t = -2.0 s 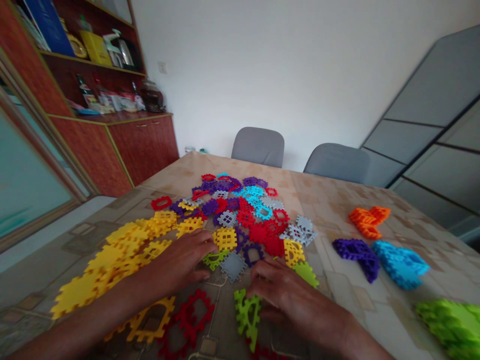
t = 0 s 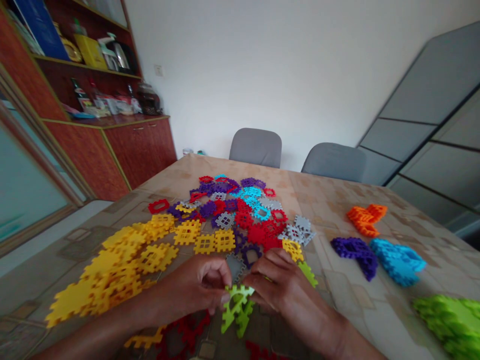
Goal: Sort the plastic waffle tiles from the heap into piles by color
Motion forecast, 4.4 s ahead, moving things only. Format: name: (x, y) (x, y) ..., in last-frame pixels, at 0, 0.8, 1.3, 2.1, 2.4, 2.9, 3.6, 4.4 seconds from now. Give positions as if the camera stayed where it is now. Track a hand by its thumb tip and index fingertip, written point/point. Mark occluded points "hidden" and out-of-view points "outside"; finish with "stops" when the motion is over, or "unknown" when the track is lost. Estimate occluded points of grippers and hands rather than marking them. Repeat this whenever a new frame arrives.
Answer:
green triangular tile: (235, 301) (245, 303) (246, 305) (246, 305) (246, 305) (243, 311) (242, 309) (242, 307)
green triangular tile: hidden hidden (270, 276) (269, 286) (247, 301) (243, 306) stops
left hand: (231, 298)/(225, 295) (223, 268)/(225, 266) (226, 271)/(227, 273) (225, 269)/(229, 271) stops
right hand: (242, 293)/(246, 294) (253, 296)/(246, 290) (284, 284)/(265, 272) (280, 293)/(266, 279) (260, 312)/(249, 296) (248, 323)/(237, 296) (248, 329)/(233, 293) (249, 349)/(239, 282)

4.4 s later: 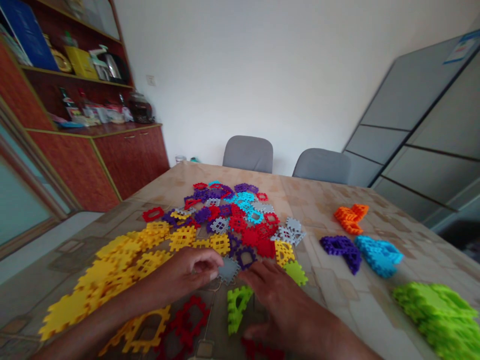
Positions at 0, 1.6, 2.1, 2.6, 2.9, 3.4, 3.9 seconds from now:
green triangular tile: (237, 310) (366, 264) outside (402, 300) (322, 282) (317, 287) (315, 285)
green triangular tile: (238, 306) (366, 261) outside (401, 295) (321, 279) (317, 284) (314, 280)
green triangular tile: (239, 302) (365, 257) outside (400, 291) (318, 275) (316, 280) (313, 276)
right hand: (245, 346)/(234, 283) (361, 272)/(354, 252) outside (396, 311)/(377, 275) (325, 310)/(309, 278) (319, 323)/(301, 276) (316, 273)/(324, 273)

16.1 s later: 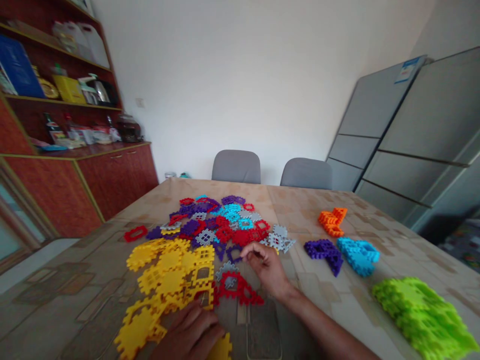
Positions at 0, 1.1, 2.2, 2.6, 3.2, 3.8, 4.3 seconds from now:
solid yellow square tile: hidden hidden (174, 289) (174, 291) (202, 316) (214, 327) (219, 328)
right hand: (246, 255)/(240, 262) (206, 357)/(209, 309) outside/(204, 311) outside/(200, 308) (238, 286)/(238, 281) (219, 356)/(213, 306) outside/(210, 308)

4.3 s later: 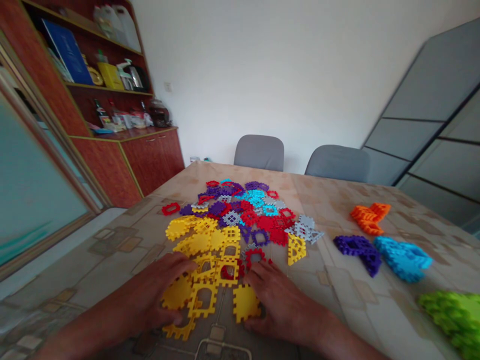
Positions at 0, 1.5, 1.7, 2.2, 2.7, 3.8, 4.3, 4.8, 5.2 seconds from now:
solid yellow square tile: (177, 293) (248, 303) (248, 302) (248, 316) (244, 310) hidden hidden hidden hidden
solid yellow square tile: (197, 243) (197, 243) (197, 243) (197, 243) (206, 240) (251, 310) (252, 308) (252, 313) (261, 321)
solid yellow square tile: hidden hidden hidden hidden hidden (180, 272) (182, 270) (201, 260) (232, 288)
left hand: (172, 308)/(192, 266) (240, 324)/(259, 280) (239, 320)/(256, 284) (233, 343)/(253, 286) (208, 245)/(215, 231) (246, 350)/(260, 275) (178, 279)/(194, 249) (200, 270)/(216, 244) (228, 300)/(233, 281)
right hand: (243, 330)/(239, 283) (291, 256)/(286, 255) (294, 252)/(289, 251) (269, 320)/(257, 283) (238, 343)/(236, 287) (271, 321)/(264, 283) (243, 347)/(240, 291) (254, 345)/(241, 298) (272, 352)/(255, 298)

